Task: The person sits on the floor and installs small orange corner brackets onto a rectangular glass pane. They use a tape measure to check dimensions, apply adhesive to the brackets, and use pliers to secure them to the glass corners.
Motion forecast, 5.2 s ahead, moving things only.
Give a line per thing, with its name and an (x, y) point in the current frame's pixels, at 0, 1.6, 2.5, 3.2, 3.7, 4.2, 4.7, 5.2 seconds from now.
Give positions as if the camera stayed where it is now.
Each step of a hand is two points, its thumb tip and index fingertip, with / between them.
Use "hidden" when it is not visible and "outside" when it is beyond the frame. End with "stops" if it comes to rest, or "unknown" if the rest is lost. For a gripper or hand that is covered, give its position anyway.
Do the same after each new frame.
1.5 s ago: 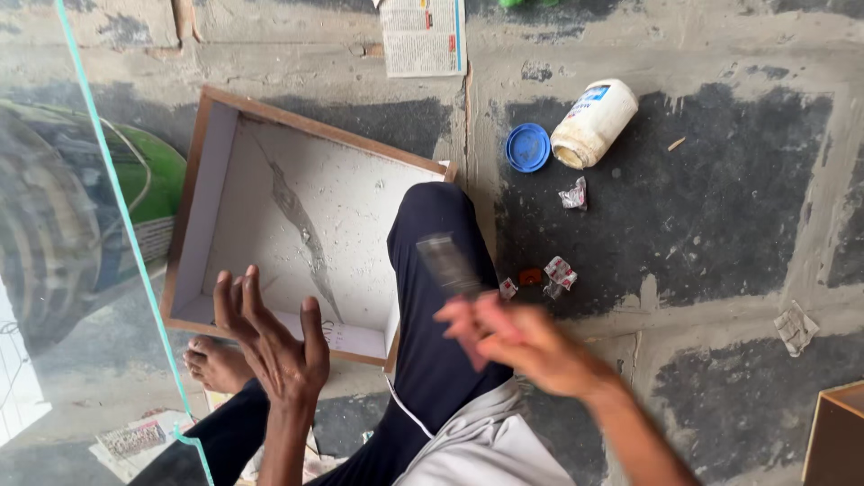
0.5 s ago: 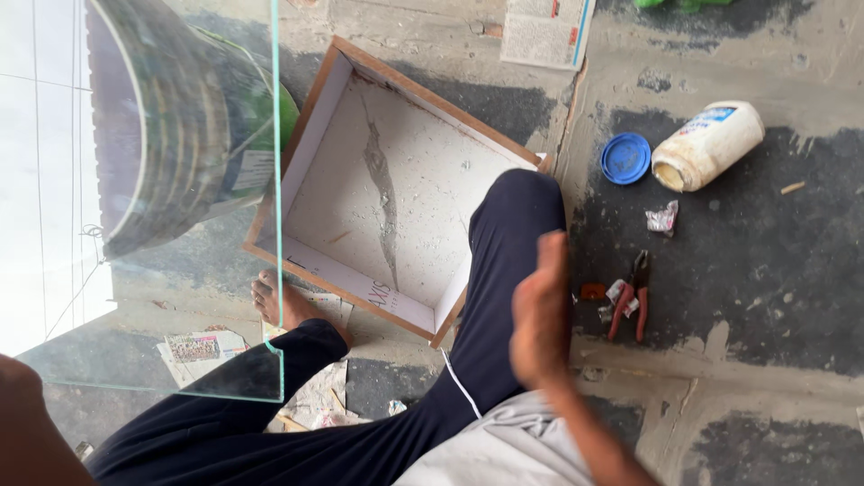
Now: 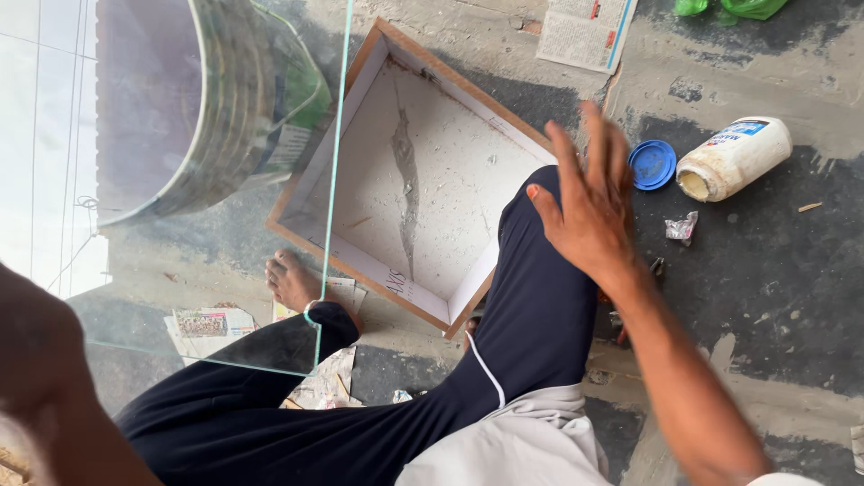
small orange bracket: hidden (693, 213) (356, 307) (328, 302) (334, 300) (334, 306) (323, 307) (322, 296)
right hand: (515, 221)/(522, 177) (669, 203)/(684, 199) (387, 299)/(392, 286) (370, 294)/(371, 286) (372, 296)/(376, 292) (369, 308)/(374, 287) (355, 304)/(363, 287) (360, 297)/(363, 265)

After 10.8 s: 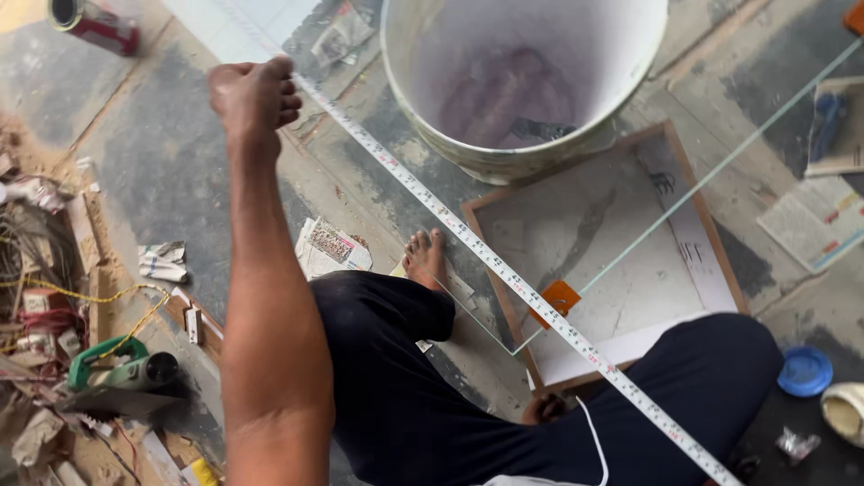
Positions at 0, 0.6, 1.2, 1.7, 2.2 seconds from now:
white tape measure: (506, 274) (476, 277) (475, 282) (471, 291) (464, 260)
left hand: (284, 65)/(285, 75) (278, 70)/(261, 74) (282, 74)/(279, 81) (281, 76)/(279, 84) (267, 51)/(263, 60)
right hand: outside/(765, 475) outside outside outside outside

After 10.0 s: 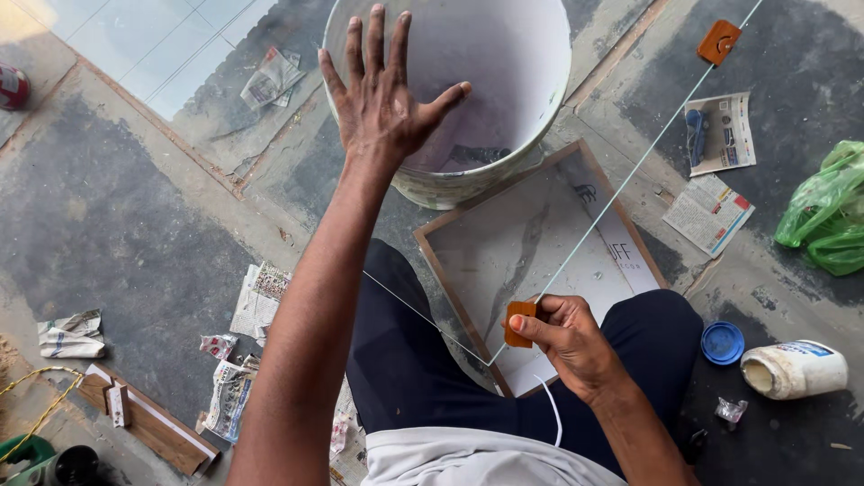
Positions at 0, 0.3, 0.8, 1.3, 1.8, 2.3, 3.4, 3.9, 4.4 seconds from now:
small orange bracket: (521, 324) (518, 314) (520, 328) (577, 308) (584, 332) (547, 330) (521, 326) (518, 328) (515, 321)
left hand: (466, 93)/(402, 16) (466, 96)/(403, 21) (463, 96)/(396, 28) (460, 99)/(390, 30) (458, 105)/(393, 46) (461, 102)/(393, 36) unknown
right hand: (520, 322)/(516, 321) (517, 304)/(513, 304) (518, 323)/(516, 324) (594, 295)/(593, 292) (573, 327)/(587, 319) (553, 325)/(545, 326) (521, 321)/(518, 318) (526, 338)/(520, 333) (524, 329)/(517, 320)

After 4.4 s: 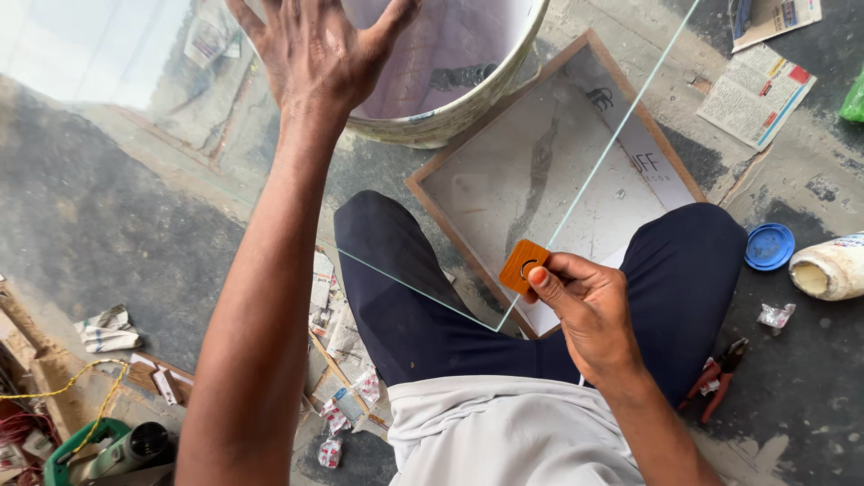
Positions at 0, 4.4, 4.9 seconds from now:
small orange bracket: (525, 267) (503, 270) (503, 270)
white tape measure: hidden (455, 234) (474, 259)
left hand: (407, 8)/outside (110, 75)/(100, 70) (489, 268)/(442, 179)
right hand: (536, 276)/(528, 265) (742, 373)/(756, 365) (739, 398)/(751, 390)

